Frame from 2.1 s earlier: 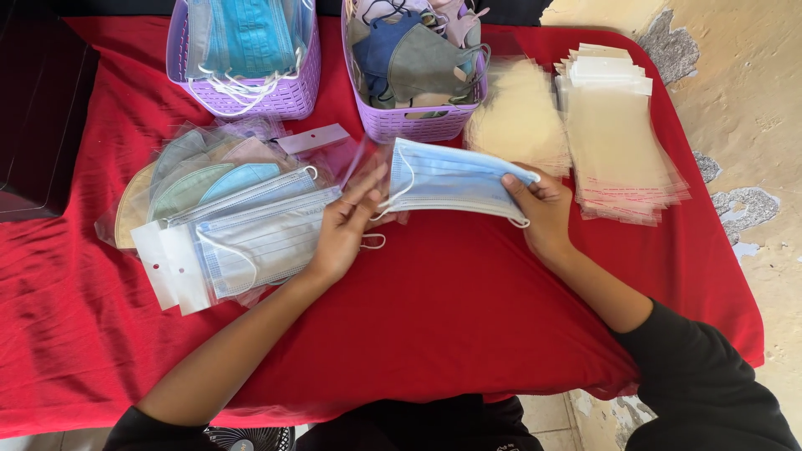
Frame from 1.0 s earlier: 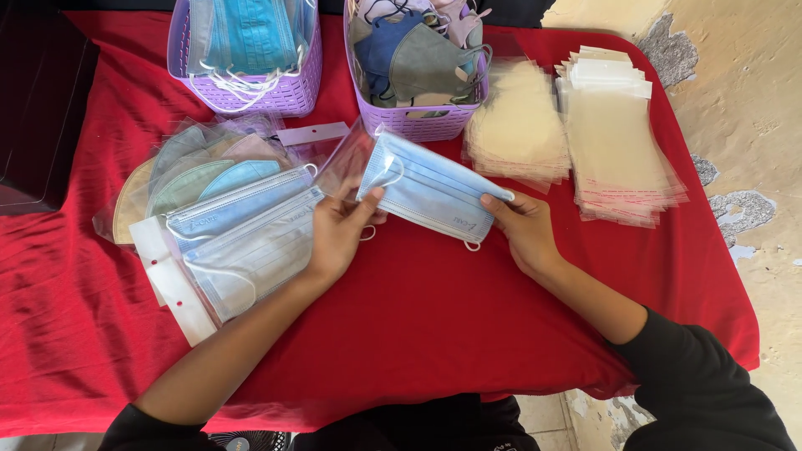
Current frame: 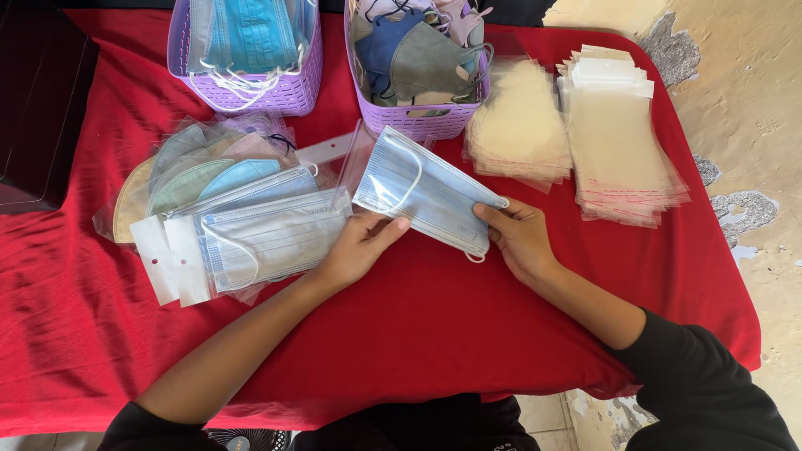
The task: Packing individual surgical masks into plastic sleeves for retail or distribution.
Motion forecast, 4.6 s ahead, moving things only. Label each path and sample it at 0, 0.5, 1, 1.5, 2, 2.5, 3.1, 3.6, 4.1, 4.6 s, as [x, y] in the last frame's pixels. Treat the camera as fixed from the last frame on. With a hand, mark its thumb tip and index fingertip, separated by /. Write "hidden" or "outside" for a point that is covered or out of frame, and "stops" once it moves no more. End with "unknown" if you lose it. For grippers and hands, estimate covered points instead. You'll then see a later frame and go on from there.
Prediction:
clear plastic sleeve with white header: [370, 178] [377, 186] [385, 186] [387, 184] [383, 181] [391, 178] [390, 181] [393, 185] [391, 177] [392, 177]
left hand: [404, 224]/[406, 237] [408, 229]/[414, 233] [417, 222]/[420, 216] [419, 219]/[422, 218] [412, 208]/[410, 221] [406, 214]/[410, 210] [387, 194]/[383, 181] [377, 190]/[375, 178] [412, 213]/[397, 185] [409, 221]/[392, 197]
right hand: [472, 206]/[473, 194] [471, 209]/[474, 197] [479, 208]/[485, 200] [486, 202]/[497, 199] [489, 203]/[499, 198] [488, 200]/[500, 197] [463, 217]/[468, 207] [460, 222]/[458, 214] [465, 214]/[466, 205] [458, 224]/[457, 207]

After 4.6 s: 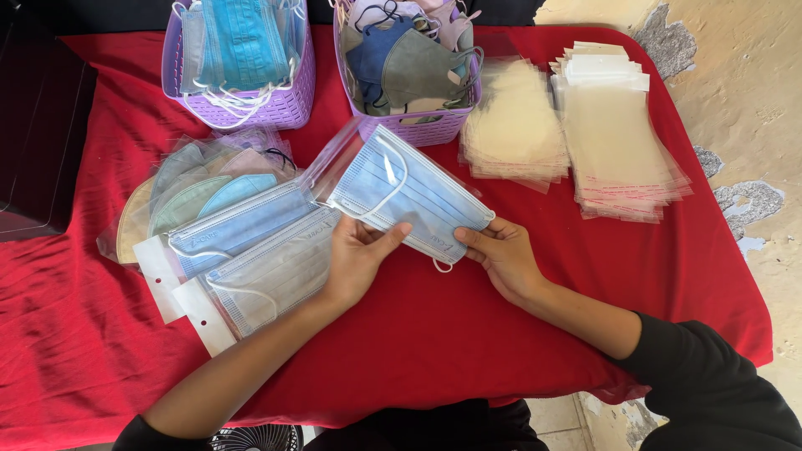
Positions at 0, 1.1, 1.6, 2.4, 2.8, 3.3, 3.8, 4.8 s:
light blue surgical mask: [409, 197] [404, 201] [410, 187] [325, 177] [265, 187] [265, 170] stops
clear plastic sleeve with white header: [386, 185] [376, 188] [398, 181] [314, 176] [255, 188] [260, 168] stops
turquoise surgical mask with pale back: [246, 40] [246, 40] [246, 40] [246, 40] [246, 40] [239, 19] [237, 48] [453, 243]
left hand: [404, 229]/[386, 205] [418, 231]/[418, 213] [430, 247]/[439, 238] [367, 210]/[371, 205] [314, 210]/[301, 191] [282, 44]/[279, 46] [261, 50]/[251, 53] [421, 231]/[439, 223]
right hand: [453, 230]/[452, 212] [452, 225]/[449, 210] [461, 219]/[459, 210] [445, 248]/[435, 208] [438, 276]/[413, 260] [431, 288]/[417, 282] [431, 288]/[418, 283] [484, 206]/[476, 201]

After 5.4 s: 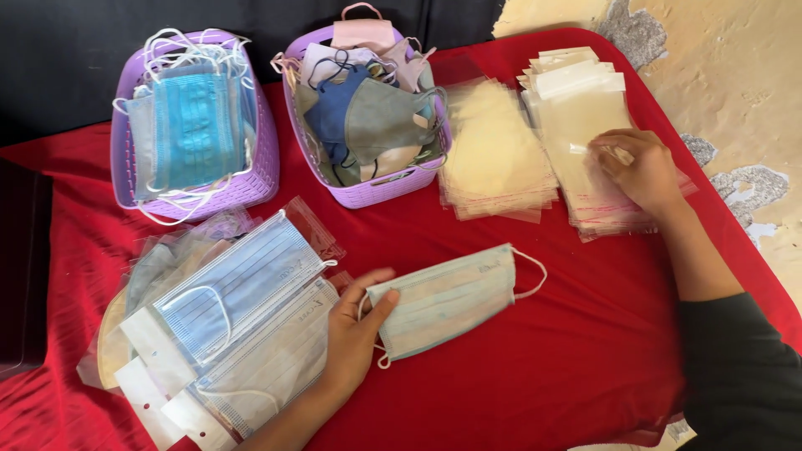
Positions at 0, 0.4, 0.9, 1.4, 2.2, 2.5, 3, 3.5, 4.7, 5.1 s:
turquoise surgical mask with pale back: [444, 302] [446, 299] [437, 299] [423, 273] [402, 261] [395, 257] [403, 266] [510, 233] [461, 247] [465, 256]
clear plastic sleeve with white header: [594, 148] [487, 172] [427, 215] [404, 262] [354, 257] [348, 259] [336, 263] [321, 253] [320, 250] [319, 241]
left hand: [394, 293]/[394, 276] [404, 301]/[417, 289] [404, 301]/[411, 297] [374, 287]/[385, 272] [361, 280]/[373, 265] [371, 278]/[367, 256] [376, 280]/[382, 268] [339, 272]/[324, 320] [346, 277]/[350, 250] [359, 278]/[359, 255]
right hand: [600, 153]/[594, 145] [529, 203]/[517, 200] [492, 247]/[485, 238] [481, 259]/[479, 264] [436, 228]/[440, 179] [429, 245]/[430, 232] [431, 257]/[433, 241] [536, 188]/[525, 181] [488, 208]/[479, 205] [488, 215]/[475, 209]

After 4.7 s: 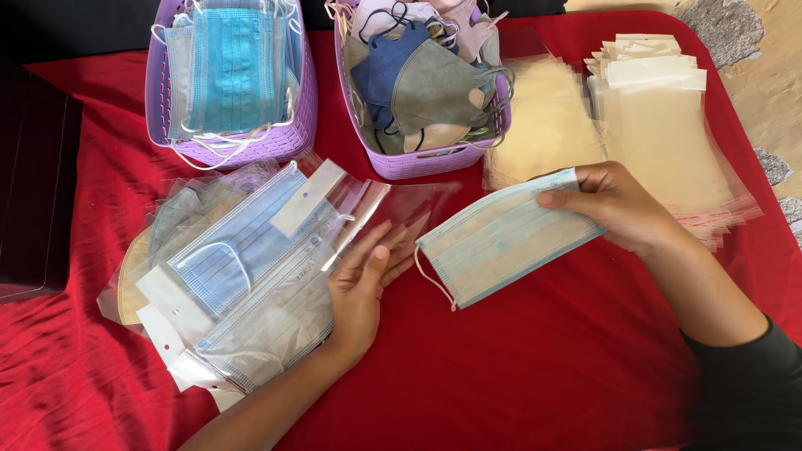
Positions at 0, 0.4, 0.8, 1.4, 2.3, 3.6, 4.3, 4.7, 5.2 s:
turquoise surgical mask with pale back: [508, 238] [510, 249] [498, 236] [500, 221] [467, 223] [462, 222] [457, 229] [448, 234] [450, 231]
clear plastic sleeve with white header: [357, 219] [357, 210] [354, 213] [347, 216] [328, 230] [320, 241] [330, 228] [318, 223] [325, 222]
left hand: [383, 252]/[388, 224] [395, 255]/[395, 230] [403, 256]/[388, 217] [396, 252]/[396, 224] [415, 260]/[397, 224] [410, 250]/[404, 226] [398, 250]/[388, 219] [392, 246]/[391, 224] [408, 258]/[391, 219]
right hand: [543, 200]/[532, 196] [541, 209]/[526, 200] [526, 193]/[514, 188] [539, 180]/[533, 187] [515, 194]/[512, 189] [515, 202]/[521, 195] [493, 213]/[495, 209] [488, 222]/[487, 212] [490, 226]/[487, 223]

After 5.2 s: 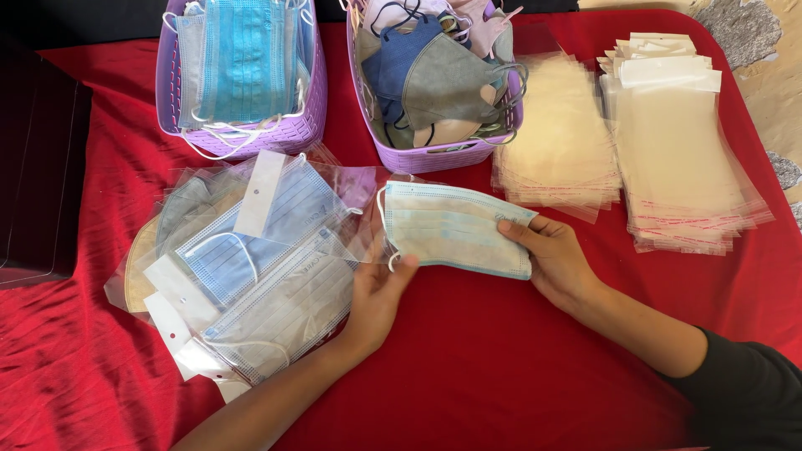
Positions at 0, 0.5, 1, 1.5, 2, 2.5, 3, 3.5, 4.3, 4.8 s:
turquoise surgical mask with pale back: [457, 228] [456, 231] [455, 229] [452, 235] [450, 233] [445, 245] [444, 236] [452, 234] [447, 248] [436, 234]
clear plastic sleeve with white header: [332, 215] [337, 211] [340, 206] [355, 211] [347, 206] [346, 199] [359, 197] [399, 216] [414, 241] [419, 227]
left hand: [415, 254]/[399, 215] [418, 251]/[406, 228] [423, 260]/[402, 217] [389, 251]/[415, 241] [423, 256]/[417, 244] [378, 229]/[369, 208] [390, 248]/[396, 236] [438, 281]/[440, 254] [452, 296]/[470, 280] [457, 290]/[474, 272]
right hand: [498, 225]/[495, 221] [503, 224]/[501, 217] [500, 225]/[497, 217] [495, 226]/[490, 219] [498, 231]/[495, 223] [491, 249]/[487, 238] [492, 253]/[483, 243] [503, 243]/[495, 236] [496, 249]/[489, 239] [494, 255]/[486, 237]

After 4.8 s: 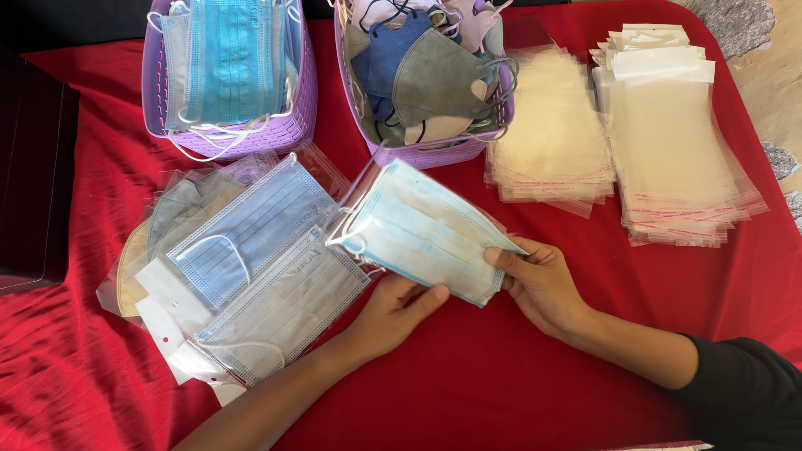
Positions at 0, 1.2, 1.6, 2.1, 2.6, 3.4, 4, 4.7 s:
turquoise surgical mask with pale back: [429, 232] [430, 225] [451, 207] [430, 242] [303, 224] [275, 251] stops
clear plastic sleeve with white header: [411, 225] [406, 217] [432, 202] [417, 240] [294, 225] [267, 252] stops
turquoise surgical mask with white back: [234, 61] [234, 61] [234, 61] [234, 61] [234, 61] [234, 61] [238, 52] [268, 39]
left hand: [450, 288]/[467, 270] [422, 258]/[445, 259] [451, 309]/[470, 291] [425, 272]/[434, 258] [291, 250]/[305, 237] [266, 220]/[272, 209] [263, 38]/[216, 37] [230, 43]/[226, 13]
right hand: [487, 252]/[480, 234] [482, 239]/[473, 230] [511, 214]/[498, 215] [492, 236]/[475, 236] [490, 259]/[461, 229] [442, 335]/[413, 284] [442, 323]/[413, 283] [441, 327]/[413, 276]

